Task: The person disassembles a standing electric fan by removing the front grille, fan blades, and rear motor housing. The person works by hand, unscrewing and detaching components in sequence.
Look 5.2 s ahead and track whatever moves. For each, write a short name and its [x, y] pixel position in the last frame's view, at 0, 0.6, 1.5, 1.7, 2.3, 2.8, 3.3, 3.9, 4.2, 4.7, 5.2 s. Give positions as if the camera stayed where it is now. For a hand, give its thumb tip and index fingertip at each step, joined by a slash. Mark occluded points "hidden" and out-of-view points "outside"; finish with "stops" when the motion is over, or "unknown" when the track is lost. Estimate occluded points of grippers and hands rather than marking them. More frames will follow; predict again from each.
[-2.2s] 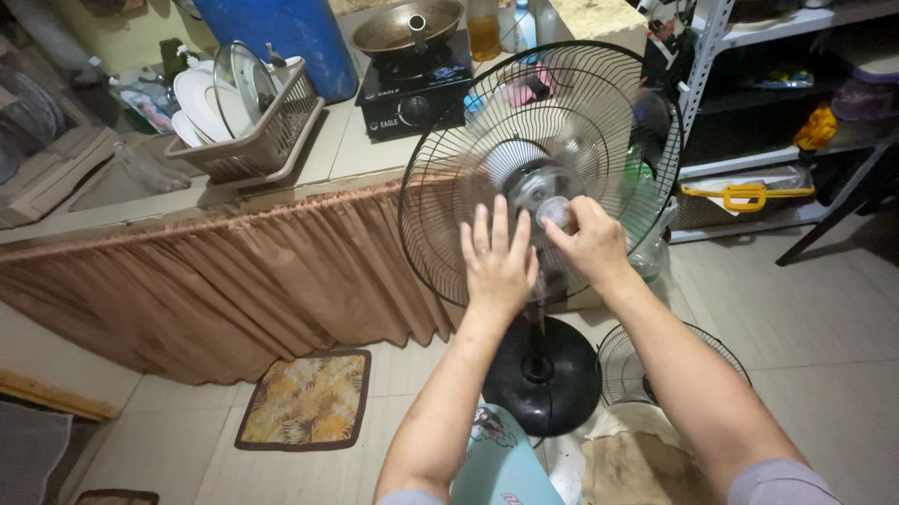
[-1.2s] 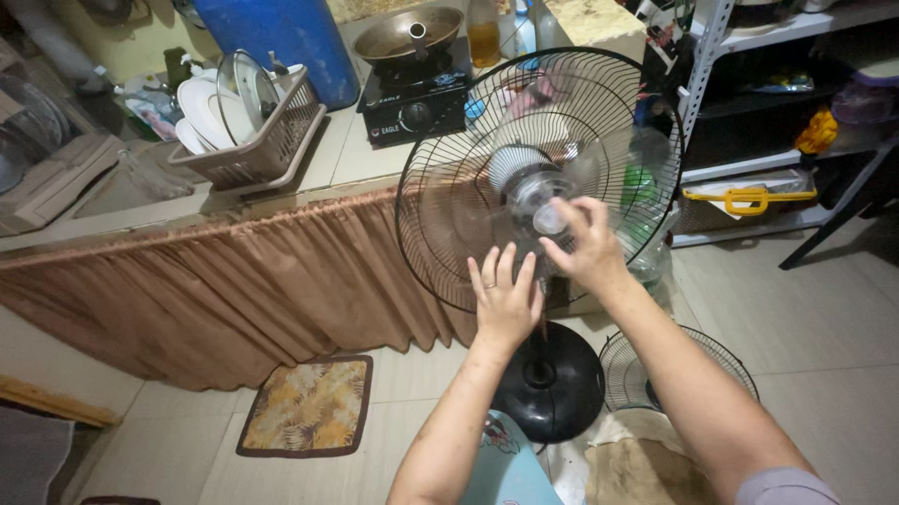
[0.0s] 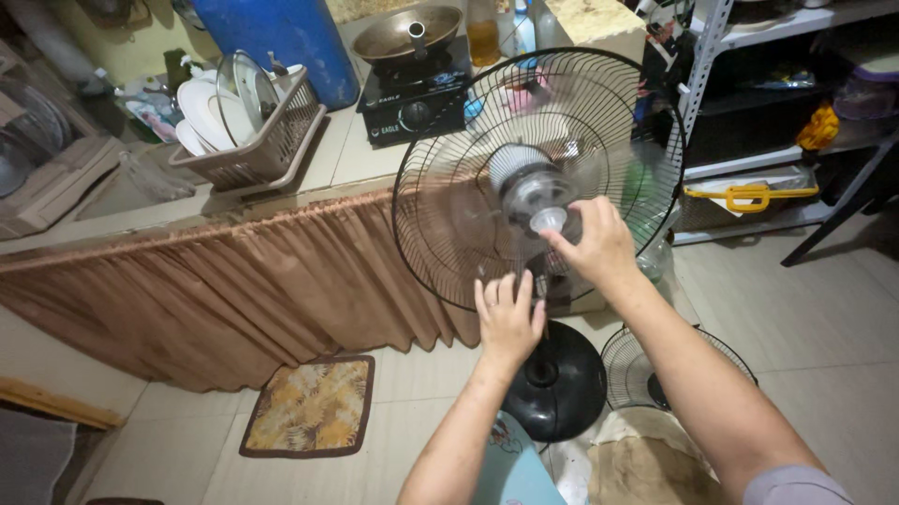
clear plastic fan blade: [541, 202] [537, 213] [543, 208] [543, 210] [571, 245] [707, 335] [713, 384] [692, 390] [684, 375] [680, 378] [668, 375]
left hand: [540, 299]/[525, 266] [534, 303]/[524, 276] [528, 279]/[519, 264] [528, 282]/[519, 267] [553, 312]/[542, 295] [666, 380]/[664, 363] [682, 396]/[675, 385] [658, 379]/[648, 375] [642, 389]/[636, 382] [642, 396]/[640, 389] [608, 405]/[606, 401]
right hand: [545, 234]/[570, 202] [576, 265]/[574, 254] [606, 216]/[610, 211] [606, 219]/[612, 212] [641, 256]/[644, 247] [781, 410]/[790, 385] [800, 459]/[787, 444] [736, 420]/[727, 416] [712, 396]/[710, 392] [697, 394]/[701, 390] [680, 398]/[682, 397]

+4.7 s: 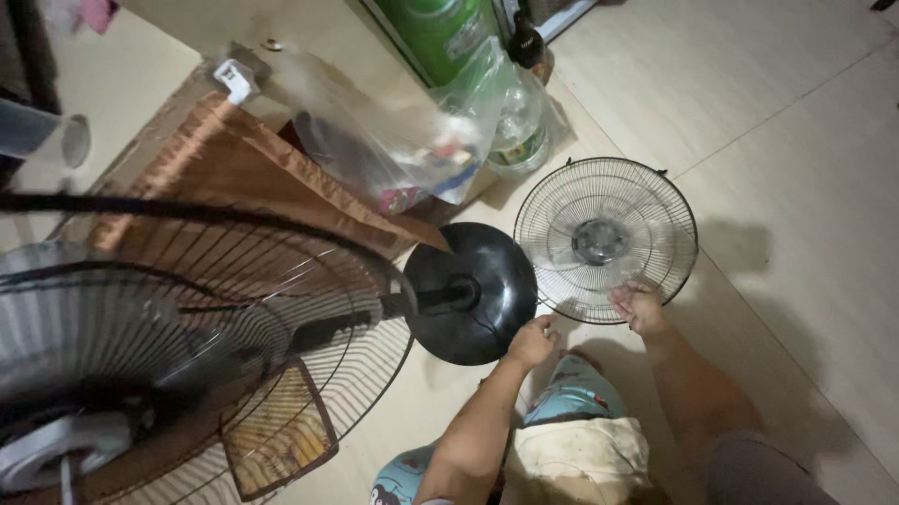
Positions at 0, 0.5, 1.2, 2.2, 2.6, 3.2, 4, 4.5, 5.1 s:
clear plastic fan blade: [597, 250] [579, 250] stops
black wire rear fan grille: [140, 379] [140, 379] [140, 379] [140, 379] [74, 327] [104, 290] [105, 282] stops
white plastic lock nut: [63, 449] [63, 449] [63, 449] outside outside [3, 452] [2, 445] outside [23, 433]
left hand: [557, 332]/[553, 316] [525, 353]/[523, 343] [523, 354]/[524, 344] outside outside outside outside outside outside
right hand: [619, 283]/[621, 273] [603, 287]/[604, 284] [601, 294]/[600, 296] outside outside outside [55, 489]/outside outside outside

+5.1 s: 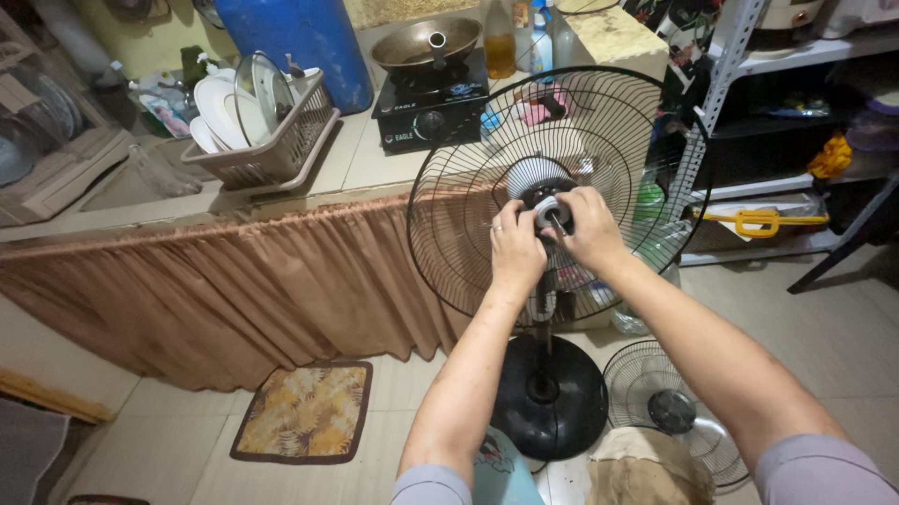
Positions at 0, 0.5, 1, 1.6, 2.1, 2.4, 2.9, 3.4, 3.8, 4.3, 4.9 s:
right hand: [548, 233]/[559, 193] [565, 227]/[547, 199] [552, 228]/[558, 193] [564, 219]/[538, 206] [551, 234]/[549, 196] [554, 231]/[562, 187] [559, 230]/[545, 201] [553, 229]/[566, 190] [570, 221]/[548, 198] [550, 231]/[546, 200] [563, 234]/[548, 203]

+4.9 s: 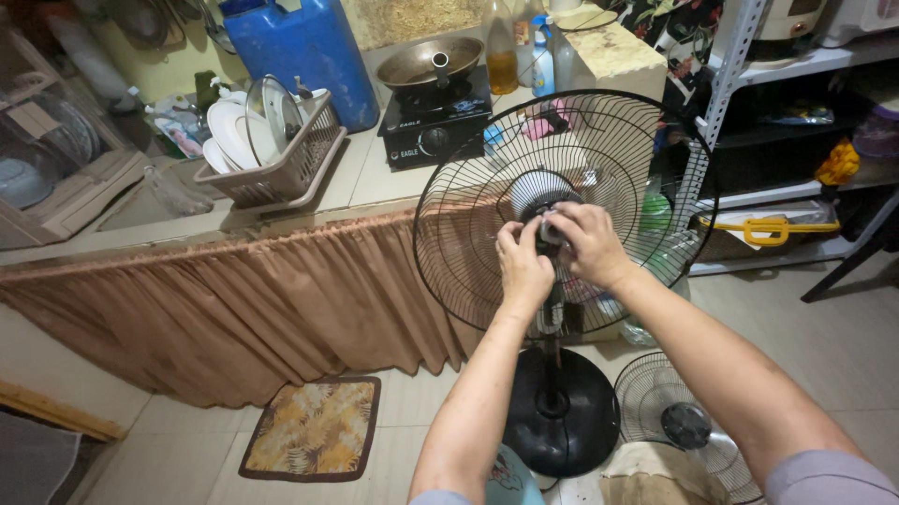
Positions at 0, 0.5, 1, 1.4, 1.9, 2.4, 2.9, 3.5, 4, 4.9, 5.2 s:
black wire rear fan grille: [562, 217] [562, 217] [566, 211] [579, 223] [574, 223] [568, 228] [596, 241] [771, 324] [793, 354] [747, 380] [742, 377]
white plastic lock nut: [552, 229] [550, 233] [565, 242] [568, 245] [556, 244] [553, 245] [571, 269] [709, 350] [730, 375] [697, 377] [697, 377]
left hand: [539, 256]/[537, 220] [548, 257]/[538, 225] [558, 249]/[545, 231] [571, 251]/[564, 241] [551, 240]/[555, 231] [553, 239]/[558, 231] [581, 267]/[582, 255] [744, 364]/[754, 351] [756, 383]/[771, 362] [664, 412]/[656, 412] [653, 412]/[647, 411]
right hand: [565, 247]/[549, 216] [553, 252]/[550, 217] [565, 255]/[574, 219] [576, 259]/[589, 220] [576, 261]/[591, 215] [676, 165]/[670, 161] [739, 160]/[724, 169] outside outside/[868, 447] [751, 463]/[764, 459] [739, 453]/[744, 446]

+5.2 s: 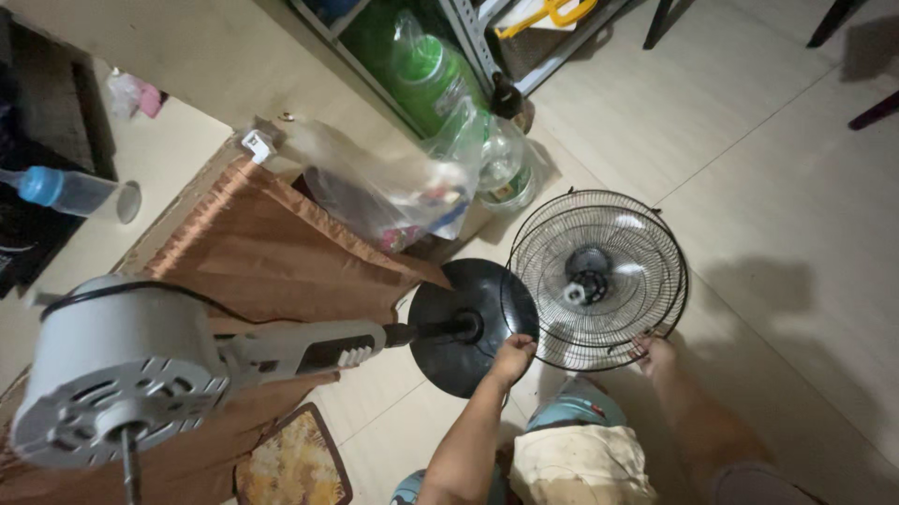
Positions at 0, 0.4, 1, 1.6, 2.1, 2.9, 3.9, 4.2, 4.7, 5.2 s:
black wire rear fan grille: [593, 283] [583, 274] [591, 257] [556, 289] stops
gray fan motor head with neck: [124, 376] [124, 376] [124, 376] [124, 376] [124, 376] [112, 373] [158, 397] [167, 389] [163, 397] [134, 395]
left hand: [538, 340]/[534, 335] [556, 346]/[543, 326] [546, 357]/[538, 347] [510, 419]/[509, 403] [357, 419]/[345, 403] [311, 380]/[292, 365] [347, 359]/[323, 343] [352, 354]/[327, 338] [343, 370]/[294, 343] [316, 368]/[276, 338]
right hand: [634, 325]/[636, 312] [621, 318]/[627, 304] [631, 311]/[632, 307] [585, 390]/[579, 379] [377, 403]/[367, 360] [275, 357]/[278, 312] [284, 396]/[306, 333] [293, 393]/[310, 331] [340, 369]/[331, 325] [307, 370]/[318, 314]

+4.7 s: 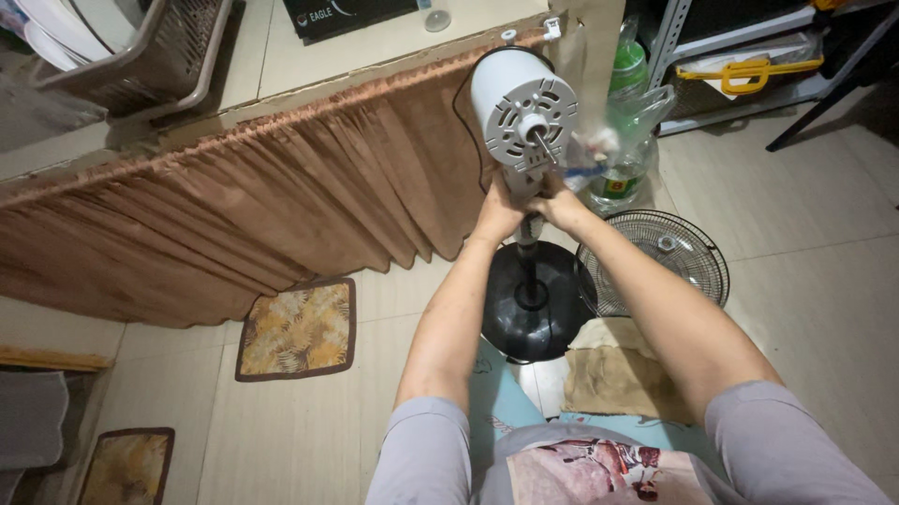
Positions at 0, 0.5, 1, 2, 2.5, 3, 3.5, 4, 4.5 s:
gray fan motor head with neck: [524, 109] [515, 96] [520, 94] [521, 97] [515, 96] [519, 94] [504, 84] [496, 88] [493, 95]
left hand: [537, 200]/[509, 165] [521, 188]/[502, 154] [519, 200]/[503, 169] [525, 198]/[503, 175] [533, 202]/[505, 193] [534, 195]/[508, 150] [535, 175]/[512, 153] [535, 167]/[510, 145] [527, 183]/[502, 148]
right hand: [523, 203]/[528, 174] [505, 189]/[527, 160] [498, 185]/[517, 158] [498, 189]/[516, 162] [505, 191]/[512, 153] [501, 188]/[520, 155] [505, 184]/[520, 143] [506, 183]/[510, 156] [500, 186]/[523, 155]

